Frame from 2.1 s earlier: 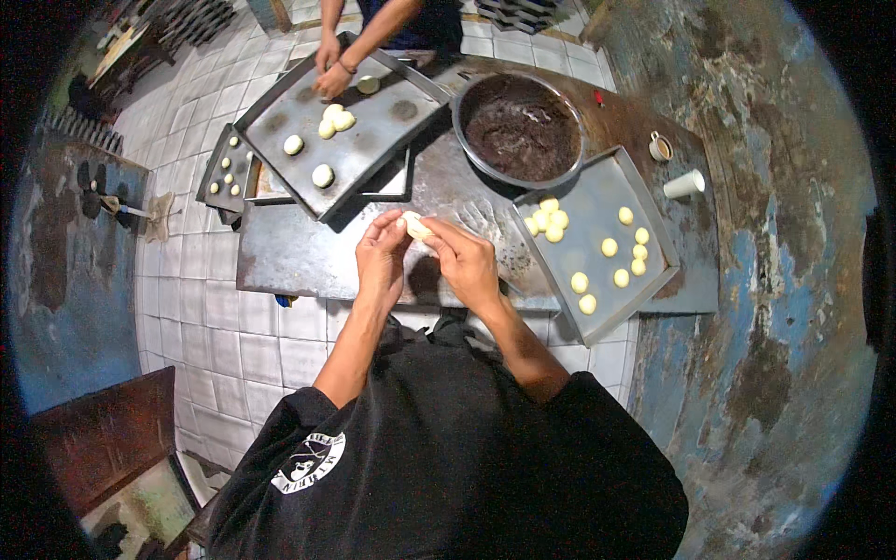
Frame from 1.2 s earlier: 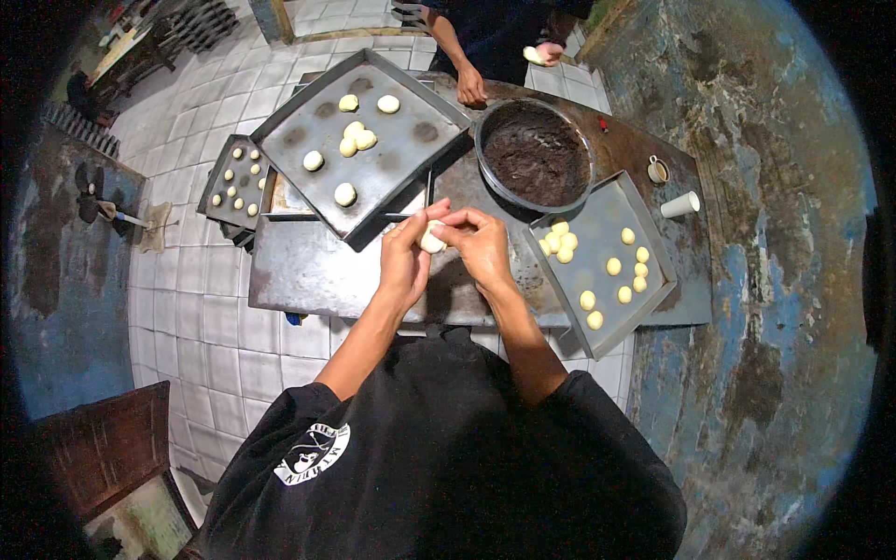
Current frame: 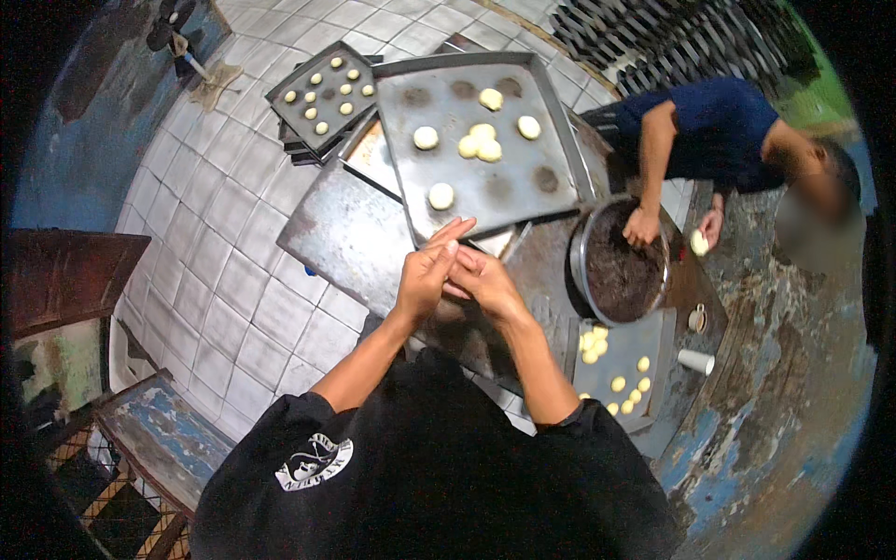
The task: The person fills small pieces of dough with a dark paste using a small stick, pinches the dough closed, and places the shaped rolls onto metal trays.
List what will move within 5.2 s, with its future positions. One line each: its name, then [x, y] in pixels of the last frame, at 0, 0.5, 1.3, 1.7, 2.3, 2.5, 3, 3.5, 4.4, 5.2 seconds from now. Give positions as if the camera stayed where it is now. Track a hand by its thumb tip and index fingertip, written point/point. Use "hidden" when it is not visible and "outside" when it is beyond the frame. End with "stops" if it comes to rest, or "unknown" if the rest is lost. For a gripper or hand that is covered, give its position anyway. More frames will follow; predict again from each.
pale dough ball: [467, 225] [421, 141] stops
pale dough ball: [490, 99] [490, 99] [485, 113] [514, 306] [496, 349] [491, 334] [503, 303] [531, 295] [557, 367] [528, 333]
small metal spoon: [529, 375] [529, 375] [529, 375] [529, 375] [524, 363] [522, 366] [593, 301] [593, 287] hidden hidden
left hand: [453, 243]/[473, 258] [292, 213]/[299, 208] [361, 181]/[367, 179] [509, 307]/[508, 301] [489, 320]/[495, 328] [483, 302]/[489, 312] [492, 278]/[497, 285] [513, 268]/[524, 276] [547, 327]/[559, 340] [510, 311]/[507, 292]
right hand: [449, 260]/[448, 243] [411, 108]/[419, 93] [497, 111]/[493, 113] [538, 286]/[515, 295] [528, 372]/[536, 367] [525, 373]/[535, 371] [597, 306]/[603, 304] [600, 297]/[602, 302] [571, 357]/[562, 336] [527, 350]/[535, 330]

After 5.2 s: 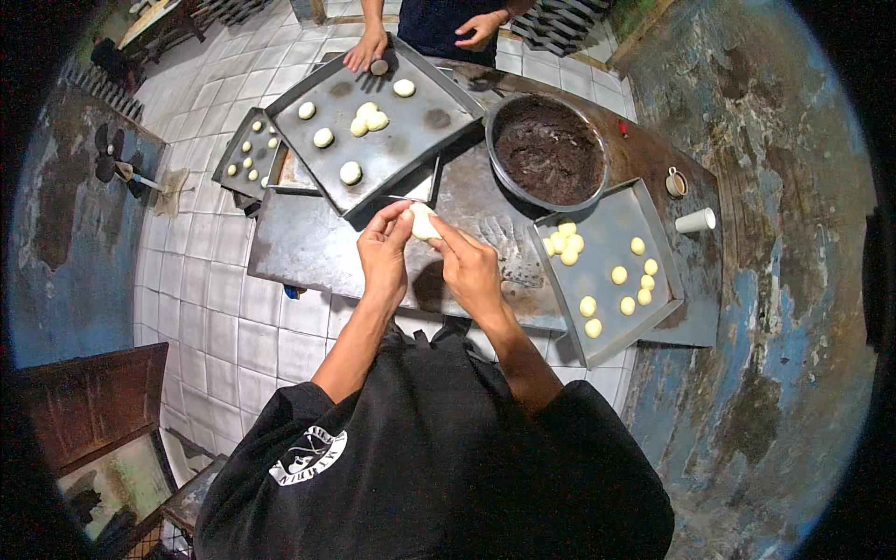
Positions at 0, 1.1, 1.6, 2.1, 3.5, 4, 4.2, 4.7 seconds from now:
pale dough ball: [423, 221] [458, 222] [438, 237] hidden [435, 117] stops
pale dough ball: hidden [364, 126] [364, 126] [364, 126] [433, 182] [460, 275] [447, 281] [437, 281]
left hand: [410, 216]/[405, 205] [445, 208]/[459, 206] [425, 214]/[436, 213] [391, 173]/[413, 179] [428, 173]/[432, 177] [444, 253]/[462, 258] [430, 259]/[446, 263] [416, 265]/[432, 264]
right hand: [441, 243]/[435, 219] [463, 237]/[470, 214] [443, 232]/[442, 221] [393, 201]/[391, 192] [494, 186]/[481, 179] [514, 289]/[514, 282] [514, 289]/[515, 283] [518, 295]/[522, 289]

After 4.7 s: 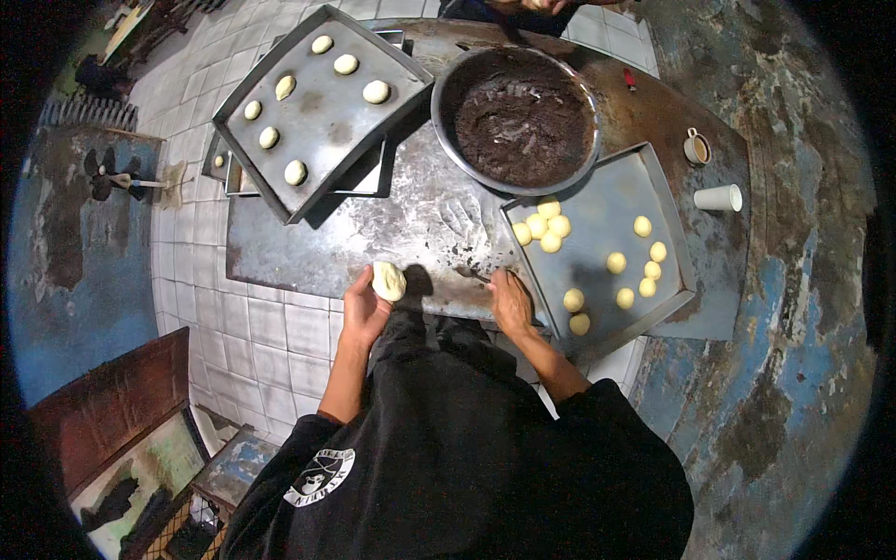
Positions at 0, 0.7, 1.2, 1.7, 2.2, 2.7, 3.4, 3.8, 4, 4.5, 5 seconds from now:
pale dough ball: [388, 281] [372, 272] [426, 229] [428, 237] [432, 254] [406, 239] [404, 252] [388, 251] [386, 254] [345, 240] [296, 196]
small metal spoon: [476, 276] [504, 143] [458, 215] [486, 272] hidden hidden hidden hidden hidden hidden hidden
left hand: [365, 266]/[383, 263] [349, 257]/[364, 253] [396, 214]/[417, 206] [384, 214]/[424, 215] [412, 259]/[422, 239] [390, 247]/[390, 220] [378, 238]/[396, 232] [362, 248]/[377, 240] [362, 251]/[379, 242] [315, 219]/[329, 223] [256, 203]/[272, 196]
right hand: [491, 286]/[496, 278] [509, 159]/[510, 151] [479, 228]/[485, 223] [496, 274]/[498, 276] [427, 279]/[426, 233] [418, 266]/[418, 245] [404, 258]/[408, 242] [387, 274]/[384, 255] [388, 266]/[386, 250] [328, 249]/[329, 239] [281, 198]/[283, 185]

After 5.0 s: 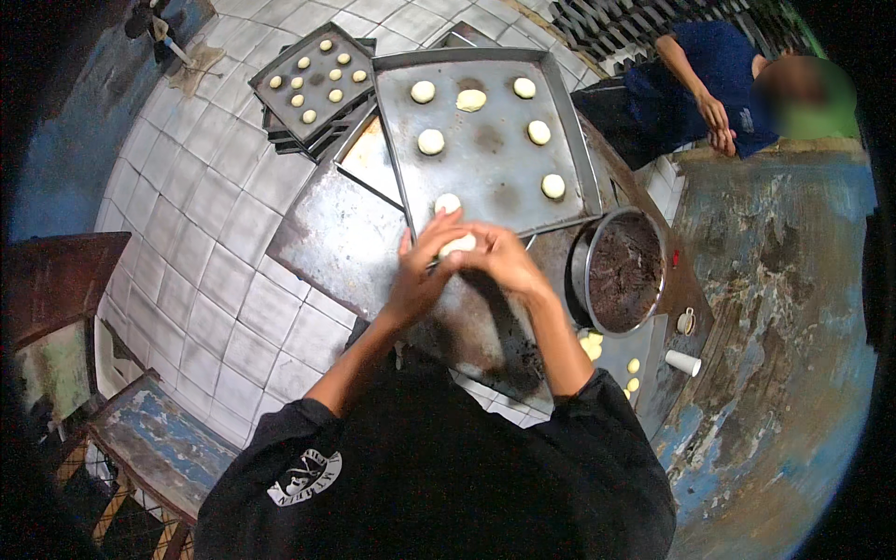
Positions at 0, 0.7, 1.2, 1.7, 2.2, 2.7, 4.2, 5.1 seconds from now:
pale dough ball: [456, 245] [468, 203] [475, 176] stops
pale dough ball: hidden hidden hidden [563, 389] [536, 372] [482, 314] [553, 363] [563, 373]
left hand: [453, 250]/[460, 245] [330, 227]/[337, 221] [474, 277]/[474, 277] [583, 397]/[579, 389] [555, 364]/[556, 362] [498, 284]/[500, 295] [569, 359]/[570, 358] [576, 392]/[587, 376]
right hand: [460, 249]/[454, 227] [455, 149]/[474, 124] [583, 374]/[584, 377] [586, 404]/[581, 396] [560, 361]/[547, 359] [576, 340]/[582, 336] [568, 385]/[568, 353] [574, 390]/[581, 383]

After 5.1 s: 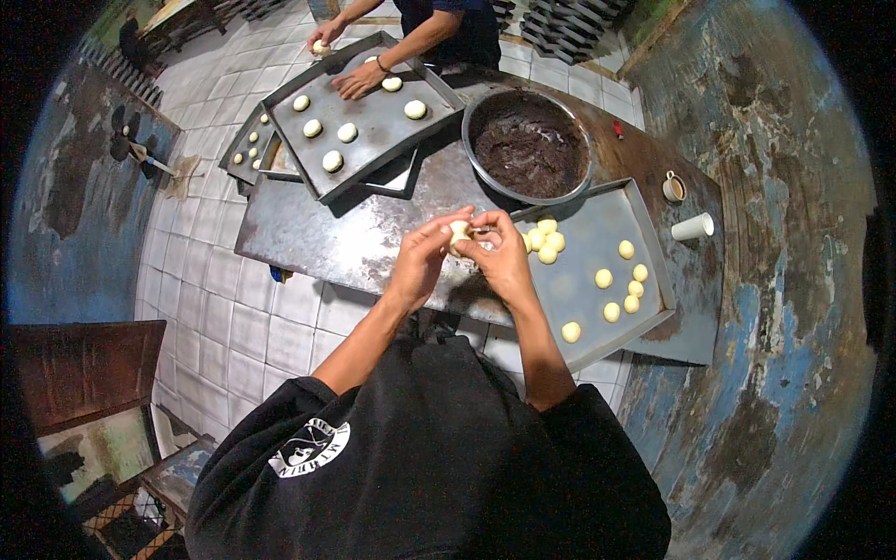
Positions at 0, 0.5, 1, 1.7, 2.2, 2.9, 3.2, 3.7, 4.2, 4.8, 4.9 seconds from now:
pale dough ball: [459, 234] [442, 229] [422, 228] [369, 202] [336, 172] [371, 125] [381, 14] [361, 71] [367, 106] stops
left hand: [452, 227]/[462, 211] [429, 208]/[442, 207] [407, 215]/[420, 212] [359, 178]/[374, 185] [315, 164]/[330, 164] [245, 214]/[252, 212] [249, 219]/[255, 217] [254, 214]/[260, 214] [243, 226]/[248, 225] [234, 238]/[239, 237] [234, 239]/[239, 238]
right hand: [463, 235]/[470, 227] [446, 230]/[453, 214] [430, 238]/[430, 223] [368, 199]/[369, 189] [333, 175]/[330, 174] [380, 111]/[369, 117] [387, 2]/[383, 6] [362, 77]/[367, 62] [361, 112]/[365, 97] [352, 91]/[355, 81] [343, 85]/[347, 75]

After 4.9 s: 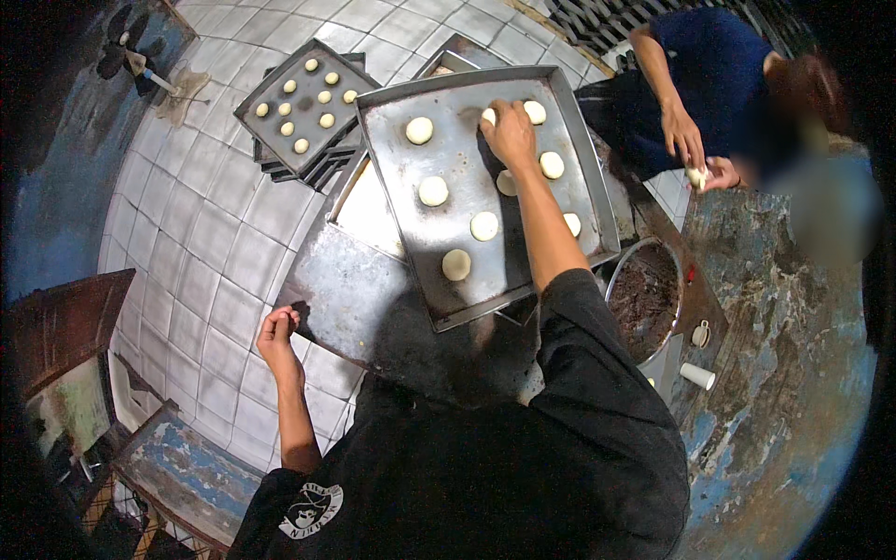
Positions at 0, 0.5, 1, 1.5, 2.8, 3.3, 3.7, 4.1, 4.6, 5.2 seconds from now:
pale dough ball: [484, 225] [484, 225] [484, 225] [493, 223] [485, 217] [485, 217] [486, 216] [487, 221] [506, 235] [506, 235]
pale dough ball: [507, 182] [507, 182] [494, 170] [501, 170] [493, 166] [475, 160] stops
left hand: [280, 312]/[287, 308] [282, 316]/[287, 312] [292, 310]/[298, 307] [294, 309]/[300, 306] [290, 321]/[295, 317] [280, 326]/[285, 321] [280, 328]/[287, 324] [290, 320]/[297, 316] [311, 348]/[316, 345] [375, 379]/[380, 374]
right hand: [483, 123]/[492, 108] [501, 164]/[519, 140] [486, 184]/[496, 158] [484, 232]/[489, 209] [488, 178]/[502, 153] [469, 174]/[476, 149] [491, 213]/[500, 203] [486, 210]/[493, 202] [518, 246]/[516, 232] [546, 397]/[549, 384]

